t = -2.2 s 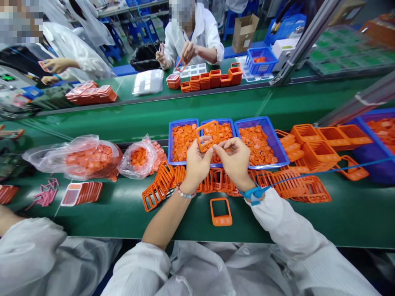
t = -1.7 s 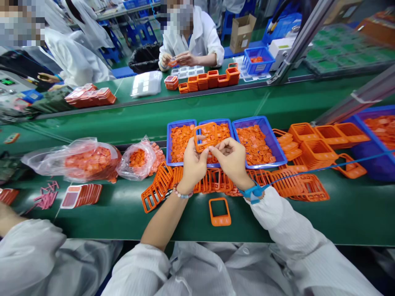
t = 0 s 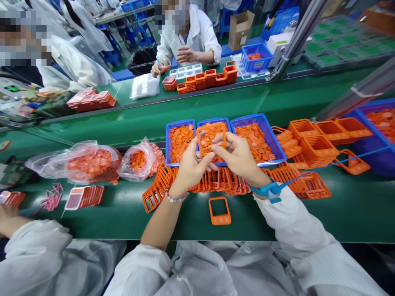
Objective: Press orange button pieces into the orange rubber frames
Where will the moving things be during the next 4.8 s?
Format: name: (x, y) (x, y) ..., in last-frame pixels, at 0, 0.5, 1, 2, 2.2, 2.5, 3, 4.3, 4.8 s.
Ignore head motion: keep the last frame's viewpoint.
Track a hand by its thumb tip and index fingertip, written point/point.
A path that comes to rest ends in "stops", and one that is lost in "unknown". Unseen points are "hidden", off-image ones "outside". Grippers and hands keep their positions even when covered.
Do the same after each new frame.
orange rubber frame: (212, 140) (220, 136) (219, 137) (217, 138) (217, 139) (217, 139) (219, 141) (216, 147) (216, 146)
left hand: (215, 153)/(206, 134) (187, 152)/(187, 146) (191, 151)/(189, 150) (204, 143)/(204, 143) (206, 145)/(206, 144) (209, 146)/(208, 148) (209, 148)/(204, 144) (201, 156)/(215, 155) (201, 157)/(214, 156)
right hand: (210, 146)/(214, 144) (211, 145)/(222, 142) (210, 145)/(220, 142) (210, 143)/(213, 143) (210, 144)/(211, 144) (210, 146)/(211, 145) (212, 149)/(211, 147) (232, 139)/(209, 161) (233, 141)/(213, 162)

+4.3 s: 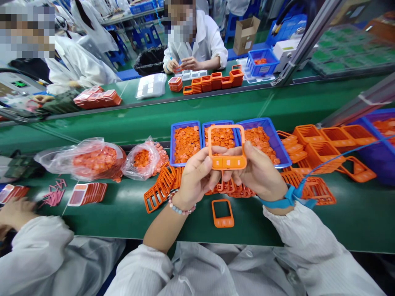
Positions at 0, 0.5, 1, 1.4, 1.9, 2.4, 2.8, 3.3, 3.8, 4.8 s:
orange rubber frame: (226, 148) (227, 148) (228, 149) (226, 148) (225, 143) (222, 148) (229, 150) (234, 156) (236, 157) (222, 218)
left hand: (212, 156)/(224, 156) (212, 158)/(223, 157) (210, 162)/(224, 160) (211, 158)/(224, 157) (215, 151)/(222, 154) (219, 155)/(216, 161) (226, 165)/(242, 167) (226, 177)/(245, 168) (226, 183)/(251, 170) (164, 175)/(167, 161)
right hand: (244, 141)/(218, 162) (245, 142)/(222, 163) (248, 147)/(222, 166) (243, 142)/(223, 163) (224, 151)/(227, 157) (223, 154)/(224, 161) (251, 141)/(227, 142) (274, 152)/(231, 139) (281, 157)/(226, 138) (225, 223)/(211, 206)

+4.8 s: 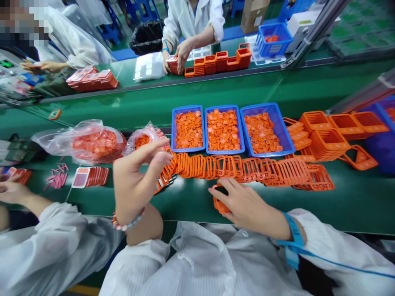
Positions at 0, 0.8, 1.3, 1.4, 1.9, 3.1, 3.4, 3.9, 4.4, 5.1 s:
orange rubber frame: (159, 181) (155, 183) (131, 172) (135, 167) (188, 137) (196, 120) (198, 121) (201, 122) (202, 122) (216, 127)
left hand: (166, 155)/(169, 141) (156, 194)/(148, 172) (132, 172)/(142, 168) (142, 165)/(147, 166) (196, 142)/(197, 146) (210, 127)/(208, 127) (211, 128)/(209, 128) (214, 130)/(211, 128) (214, 129)/(211, 128) (216, 125)/(224, 132)
right hand: (224, 204)/(211, 189) (222, 208)/(211, 191) (261, 135)/(257, 133) (257, 135)/(254, 132) (250, 127)/(246, 128) (227, 144)/(220, 145) (228, 143)/(221, 144) (228, 145)/(221, 144) (228, 145)/(222, 146) (222, 137)/(220, 137)

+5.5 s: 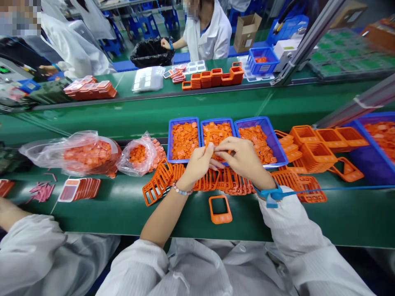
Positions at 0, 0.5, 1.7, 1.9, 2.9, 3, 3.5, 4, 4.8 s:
orange rubber frame: (214, 145) (218, 137) (223, 136) (221, 137) (217, 137) (218, 137) (231, 145) (233, 147) (229, 150)
left hand: (216, 140)/(223, 152) (210, 138)/(214, 138) (195, 148)/(196, 149) (194, 145)/(194, 147) (209, 149)/(208, 147) (211, 148)/(208, 140) (221, 162)/(215, 132) (234, 181)/(231, 156) (233, 180)/(230, 165)
right hand: (218, 150)/(211, 155) (216, 142)/(216, 139) (219, 141)/(223, 141) (217, 141)/(221, 142) (220, 140)/(216, 145) (221, 140)/(217, 145) (241, 148)/(226, 156) (258, 148)/(224, 163) (250, 147)/(222, 167)

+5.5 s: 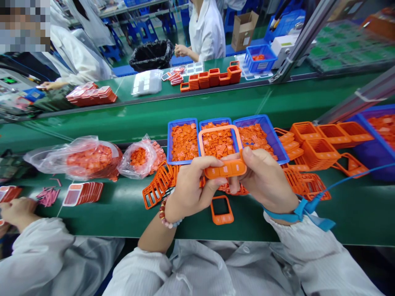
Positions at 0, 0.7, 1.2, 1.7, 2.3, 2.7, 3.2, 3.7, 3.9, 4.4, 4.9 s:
left hand: (227, 181)/(223, 167) (227, 181)/(224, 167) (224, 174)/(237, 160) (224, 175)/(241, 160) (226, 178)/(242, 156) (228, 182)/(244, 161) (225, 179)/(241, 162) (225, 180)/(236, 163) (224, 178)/(237, 161) (219, 175)/(238, 159) (221, 176)/(239, 155)
right hand: (242, 146)/(215, 166) (241, 146)/(218, 169) (238, 148)/(224, 170) (239, 150)/(224, 173) (240, 153)/(226, 177) (239, 151)/(229, 184) (239, 150)/(215, 167) (238, 150)/(212, 170) (237, 149)/(209, 164) (240, 151)/(212, 162) (238, 152)/(215, 170)

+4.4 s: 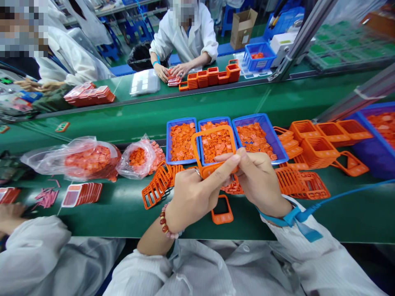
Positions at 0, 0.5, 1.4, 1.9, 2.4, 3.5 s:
orange rubber frame: (214, 152) (215, 152) (220, 150) (222, 153) (221, 160) (219, 212)
left hand: (217, 175)/(237, 159) (220, 176)/(237, 154) (228, 180)/(229, 165) (219, 164)/(212, 168) (221, 164)/(208, 174) (152, 207)/(141, 178)
right hand: (238, 151)/(211, 162) (237, 152)/(214, 170) (232, 160)/(220, 170) (222, 162)/(221, 167) (220, 169)/(219, 136) (224, 229)/(207, 206)

